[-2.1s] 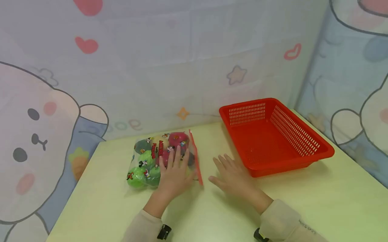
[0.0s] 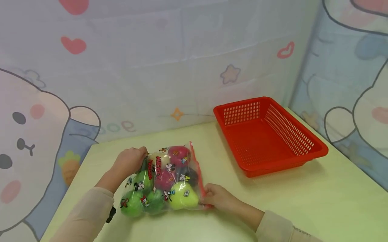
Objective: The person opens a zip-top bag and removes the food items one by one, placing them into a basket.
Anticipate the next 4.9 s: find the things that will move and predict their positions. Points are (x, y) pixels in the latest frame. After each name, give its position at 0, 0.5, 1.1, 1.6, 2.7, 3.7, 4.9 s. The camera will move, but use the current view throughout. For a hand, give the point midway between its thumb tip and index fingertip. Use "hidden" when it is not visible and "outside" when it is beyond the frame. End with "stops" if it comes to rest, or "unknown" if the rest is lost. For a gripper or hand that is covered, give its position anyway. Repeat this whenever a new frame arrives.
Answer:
left hand: (148, 154) (166, 139) (189, 142) (191, 141) (185, 138) (184, 136) (191, 139)
right hand: (199, 195) (206, 174) (204, 160) (189, 145) (191, 153) (197, 170) (204, 189)

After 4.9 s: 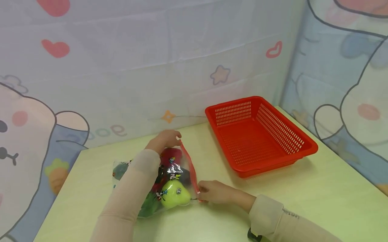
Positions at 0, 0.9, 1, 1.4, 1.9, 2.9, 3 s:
dark avocado: (182, 177) (182, 177) (182, 177) (182, 177) (183, 172) (204, 161) hidden
left hand: (183, 141) (183, 150) stops
right hand: (196, 192) (197, 174) (195, 169) (179, 168) (181, 170) (204, 155) unknown

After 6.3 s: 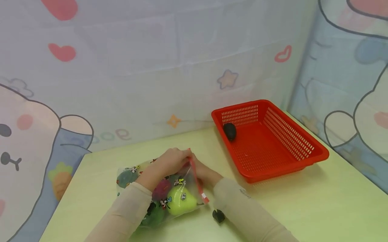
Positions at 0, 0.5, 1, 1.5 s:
red bell pepper: hidden (186, 167) (200, 162) (206, 155)

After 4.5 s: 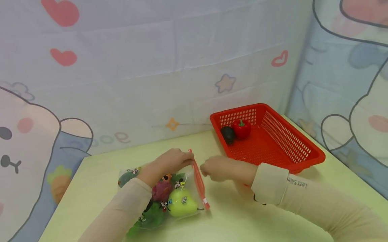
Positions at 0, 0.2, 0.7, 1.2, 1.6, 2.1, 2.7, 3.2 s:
yellow-green pear: (182, 204) (182, 204) (182, 204) (180, 203) (185, 199) (196, 177) (204, 169) (207, 166)

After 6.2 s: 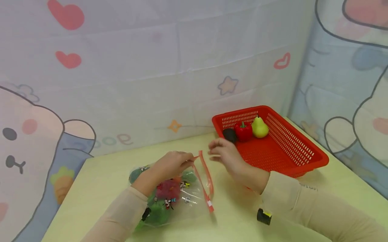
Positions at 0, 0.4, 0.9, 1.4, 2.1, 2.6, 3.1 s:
red bell pepper: (168, 191) (168, 191) (168, 191) (170, 191) (191, 183) (206, 176) (209, 172)
right hand: (208, 145) (191, 170) (184, 189) (173, 186) (192, 178) (204, 169) (205, 164)

